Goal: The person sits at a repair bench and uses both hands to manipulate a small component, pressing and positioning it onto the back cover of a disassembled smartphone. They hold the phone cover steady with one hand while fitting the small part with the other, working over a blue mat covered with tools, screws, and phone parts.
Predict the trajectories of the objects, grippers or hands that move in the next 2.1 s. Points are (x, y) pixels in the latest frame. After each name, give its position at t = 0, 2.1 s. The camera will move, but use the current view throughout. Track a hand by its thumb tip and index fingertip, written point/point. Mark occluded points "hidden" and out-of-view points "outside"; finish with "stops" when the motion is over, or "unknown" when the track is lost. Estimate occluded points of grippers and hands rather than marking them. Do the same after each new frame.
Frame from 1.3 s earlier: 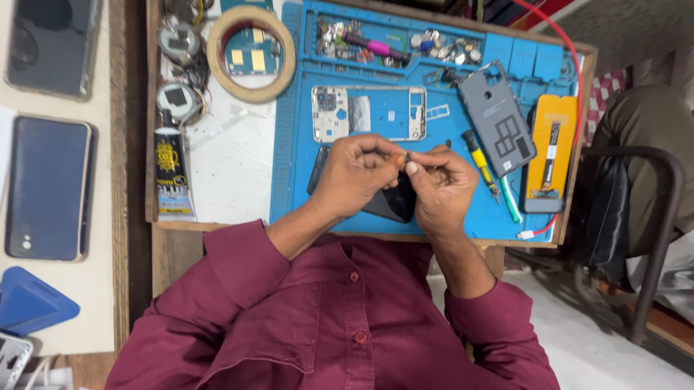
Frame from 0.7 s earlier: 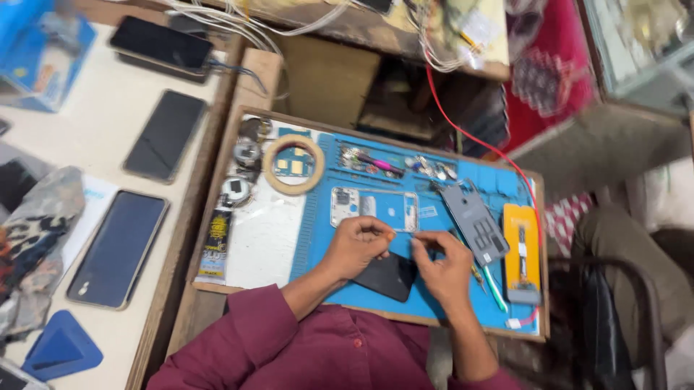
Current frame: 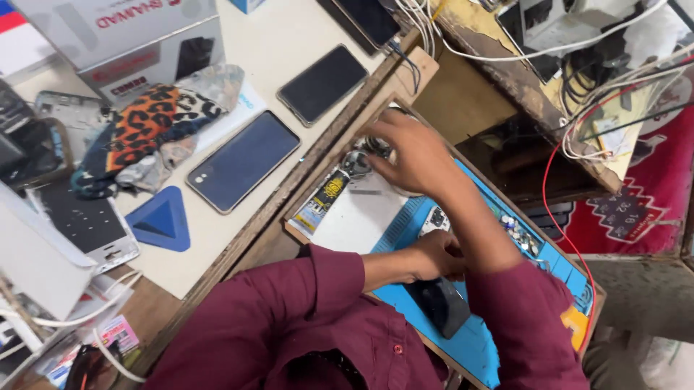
dark smartphone with glossy screen: (322, 85) outside
left hand: (486, 264)/(478, 268) (465, 273)/(465, 273)
right hand: (366, 160)/(355, 131) outside

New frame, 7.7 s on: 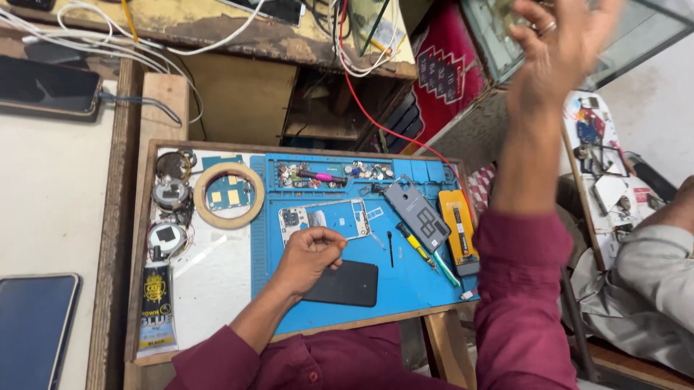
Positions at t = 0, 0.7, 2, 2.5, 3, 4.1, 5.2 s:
right hand: outside (468, 288)/(466, 278) (391, 249)/(396, 244) (392, 249)/(389, 240) (377, 237)/(374, 229) (357, 244)/(362, 238) (360, 241)/(362, 235)

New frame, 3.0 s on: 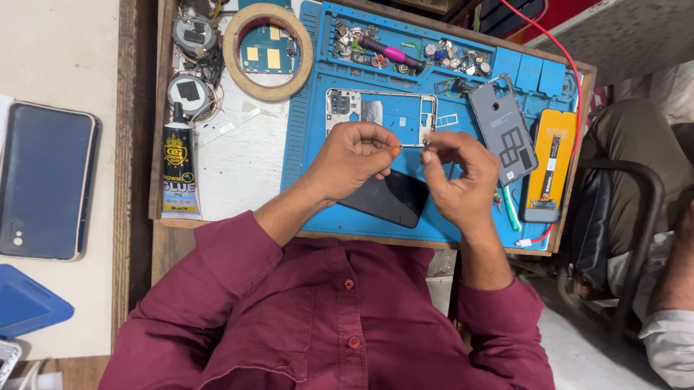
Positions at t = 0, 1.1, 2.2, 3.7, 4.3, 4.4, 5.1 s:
tiny dark phone component: (403, 146) (399, 152) (399, 152) (401, 142) (395, 136) stops
small thin metal blade: (423, 145) hidden hidden (414, 140) (401, 136) stops
left hand: (398, 151)/(398, 151) (392, 156)/(396, 155) (396, 156)/(403, 149) (390, 141)/(396, 142) stops
right hand: (428, 152)/(428, 141) (401, 155)/(409, 149) (405, 152)/(409, 145) (417, 147)/(423, 130) (402, 145)/(409, 133) (399, 145)/(406, 134) (400, 145)/(405, 138)

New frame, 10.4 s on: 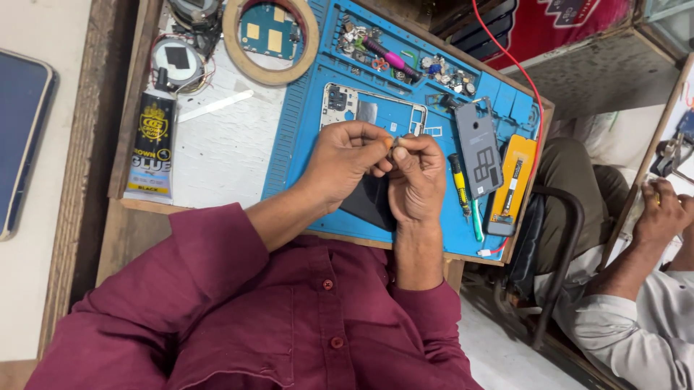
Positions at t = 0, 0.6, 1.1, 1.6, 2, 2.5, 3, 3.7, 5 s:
tiny dark phone component: (394, 141) (386, 139) hidden hidden hidden (379, 142) (389, 138) (400, 146) (404, 171)
small thin metal blade: (398, 143) hidden hidden hidden hidden hidden (394, 142) (410, 146) (420, 176)
left hand: (388, 142)/(391, 141) (383, 141)/(384, 140) (372, 142)/(375, 138) (352, 135)/(354, 131) (366, 138)/(368, 134) (380, 141)/(382, 138) (384, 137)/(388, 139) (390, 144)/(394, 145) (398, 174)/(400, 174)
right hand: (401, 150)/(404, 146) (392, 145)/(395, 129) (378, 148)/(380, 133) (374, 150)/(378, 131) (377, 150)/(380, 132) (380, 149)/(382, 133) (391, 149)/(395, 140) (415, 147)/(418, 146) (405, 167)/(411, 164)

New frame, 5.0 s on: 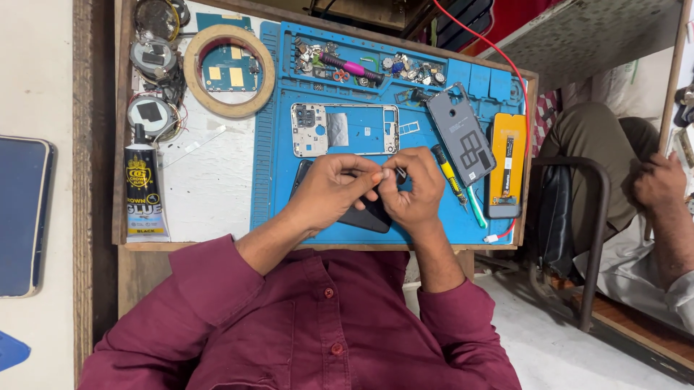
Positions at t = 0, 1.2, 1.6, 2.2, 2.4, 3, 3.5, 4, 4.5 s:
black phone display panel: (352, 212) (352, 212) (352, 212) (359, 178) (356, 185) stops
white phone inner frame: (345, 130) (345, 130) (345, 130) (348, 115) stops
tiny dark phone component: (384, 171) (377, 170) (360, 142) (357, 135) (360, 137) (367, 146) stops
left hand: (377, 175)/(382, 174) (371, 175)/(375, 174) (355, 145)/(359, 145) (349, 138)/(354, 137) (352, 140)/(357, 139) (361, 147)/(366, 146) (363, 148)/(369, 146) stops
right hand: (383, 167)/(388, 163) (379, 173)/(381, 165) (361, 196)/(376, 164) (371, 212)/(385, 159) (381, 188)/(391, 154) (373, 147)/(376, 138) (371, 151)/(373, 139) (373, 152)/(378, 145) (373, 153)/(377, 149)

